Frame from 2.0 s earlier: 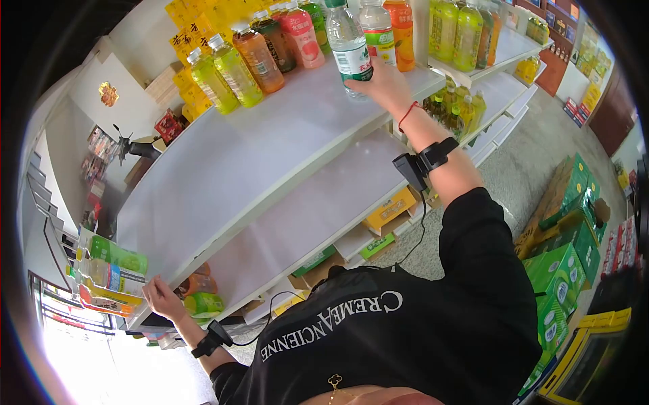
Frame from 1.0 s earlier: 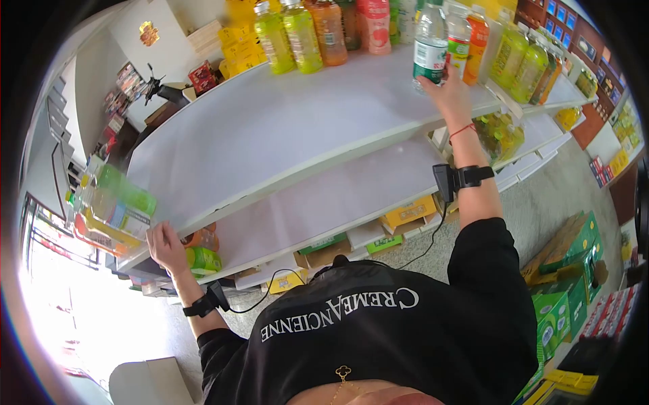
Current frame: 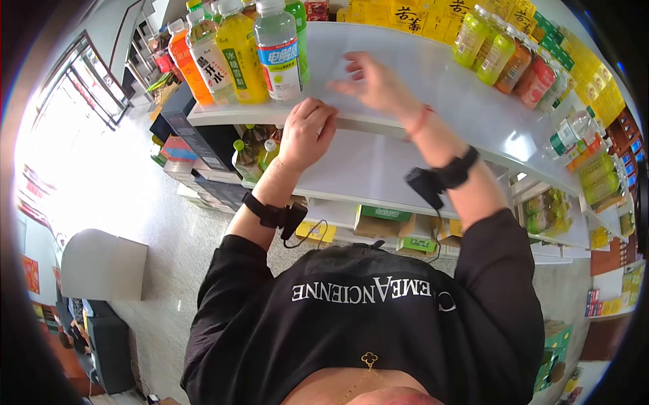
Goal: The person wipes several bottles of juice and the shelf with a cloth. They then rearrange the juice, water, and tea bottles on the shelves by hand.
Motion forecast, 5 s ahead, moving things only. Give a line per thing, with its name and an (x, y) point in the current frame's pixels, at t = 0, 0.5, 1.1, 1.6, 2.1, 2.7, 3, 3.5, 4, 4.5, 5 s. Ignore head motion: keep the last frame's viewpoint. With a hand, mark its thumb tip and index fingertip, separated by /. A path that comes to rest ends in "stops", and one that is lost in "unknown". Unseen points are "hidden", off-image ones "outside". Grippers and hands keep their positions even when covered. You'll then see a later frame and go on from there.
clear bottle with blue and red label: (278, 53) (284, 47) (511, 91) (557, 127) stops
green grape juice bottle: (298, 40) (298, 40) (298, 40) (298, 40) (298, 40) (298, 40) (298, 40) (298, 40) (288, 37) (374, 45) (548, 120)
left hand: (330, 119)/(334, 114) (324, 125)/(332, 116) (329, 125)/(338, 112) (335, 118)/(343, 109) (335, 117)/(341, 111) (332, 122)/(336, 111) (330, 123)/(334, 111) (328, 127)/(331, 115) (326, 131)/(333, 113) (315, 118)/(318, 102) (269, 79)/(227, 72)
right hand: (333, 87)/(348, 59) (279, 92)/(301, 74) (496, 115)/(505, 110) (545, 142)/(549, 140) (543, 142)/(549, 140) (544, 140)/(548, 138) (543, 139)/(548, 137) (546, 140)/(554, 142) (281, 63)/(308, 39) (359, 65)/(368, 48) (533, 121)/(543, 122)

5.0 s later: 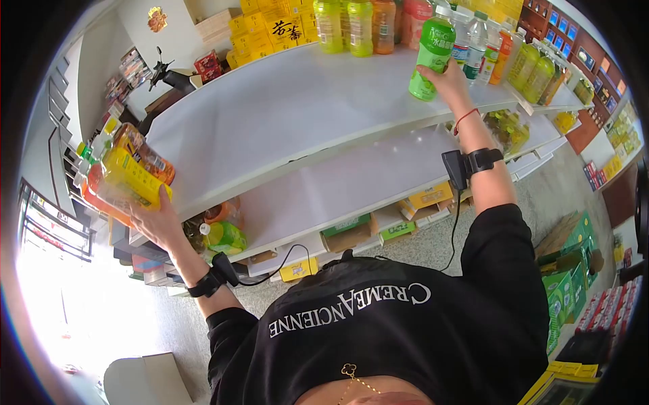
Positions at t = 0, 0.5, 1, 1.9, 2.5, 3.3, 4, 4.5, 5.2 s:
yellow pear juice bottle: (137, 174) (160, 160) (299, 72) (387, 54) stops
amber iced tea bottle: (143, 152) (143, 152) (143, 152) (143, 152) (143, 152) (140, 153) (317, 66) (341, 63) (339, 64)
water bottle with white label: (120, 190) (120, 190) (120, 190) (120, 190) (116, 192) (117, 184) (118, 189) (116, 189) (167, 131)
left hand: (162, 186)/(130, 198) (180, 167)/(154, 179) (318, 99)/(285, 93) (391, 87)/(359, 64) (133, 210)/(108, 216) (142, 201)/(121, 210) (143, 202)/(122, 211) (144, 195)/(121, 210) (204, 149)/(179, 155)
right hand: (418, 67)/(433, 59) (417, 73)/(432, 62) (421, 77)/(429, 62) (421, 77)/(429, 61) (401, 66)/(406, 53) (148, 176)/(161, 151) (312, 95)/(329, 78) (334, 91)/(350, 74) (336, 94)/(348, 75)

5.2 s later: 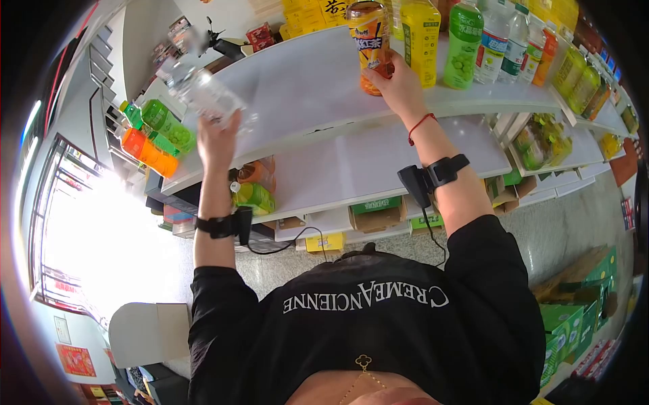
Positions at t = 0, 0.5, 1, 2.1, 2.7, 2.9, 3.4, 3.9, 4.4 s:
water bottle with white label: (205, 94) (313, 53) (317, 59) stops
green grape juice bottle: (168, 126) (168, 126) (168, 126) (163, 124) (189, 105) (223, 88) (241, 84) stops
orange juice bottle: (148, 152) (148, 152) (148, 152) (148, 147) (148, 147) (147, 145) (166, 129) (186, 115) (187, 117)
left hand: (238, 112)/(215, 116) (336, 85)/(305, 78) (320, 99)/(288, 83) (166, 162)/(155, 159) (166, 162)/(155, 159) (166, 161)/(155, 159) (183, 144)/(173, 144) (204, 136)/(190, 131) (173, 141)/(160, 139)
right hand: (366, 71)/(381, 55) (367, 72)/(383, 54) (363, 72)/(383, 54) (172, 147)/(190, 116) (193, 132)/(206, 114) (224, 115)/(240, 94) (240, 117)/(259, 96) stops

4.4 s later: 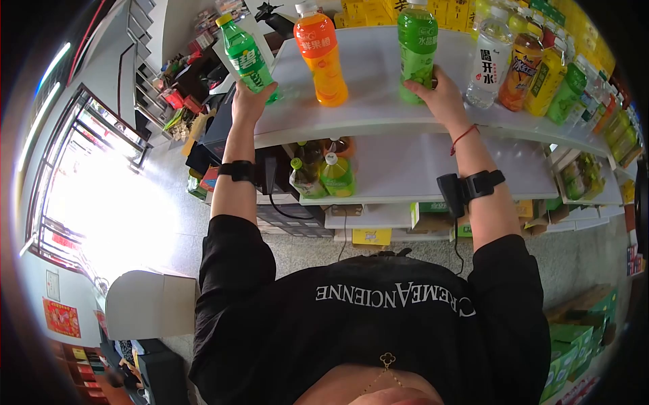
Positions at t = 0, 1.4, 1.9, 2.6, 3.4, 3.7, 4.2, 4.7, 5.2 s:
green grape juice bottle: (417, 53) (416, 50) (418, 83) stops
green Sprite bottle with yellow cap: (248, 61) (254, 86) stops
large green tea bottle with white cap: (337, 174) (337, 174) (337, 174) (337, 174) (342, 174) (386, 174) (498, 169) (549, 162) (552, 166)
left hand: (274, 85)/(248, 80) (254, 106)/(232, 98) (293, 146)/(290, 133) (315, 190)/(296, 177) (307, 163)/(300, 159) (307, 162)/(300, 159) (304, 161)/(291, 154) (300, 182)/(277, 174) (309, 192)/(288, 185)
right hand: (405, 83)/(420, 71) (419, 78)/(439, 61) (454, 131)/(455, 123) (406, 193)/(406, 183) (343, 168)/(348, 158) (390, 162)/(395, 154) (505, 155)/(510, 150) (554, 152)/(555, 147) (560, 154)/(563, 151)

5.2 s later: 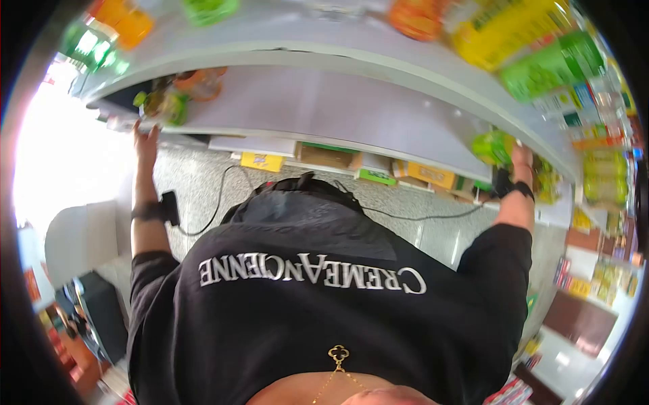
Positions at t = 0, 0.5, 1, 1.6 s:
large green tea bottle with white cap: (495, 148) (480, 143) (449, 133) (449, 133)
left hand: (156, 127)/(139, 121) (145, 113)/(131, 108) (143, 98)/(134, 91) (144, 97)/(139, 91)
right hand: (513, 140)/(518, 138) (463, 94)/(470, 85) (184, 79)/(189, 65) (177, 80)/(184, 67)

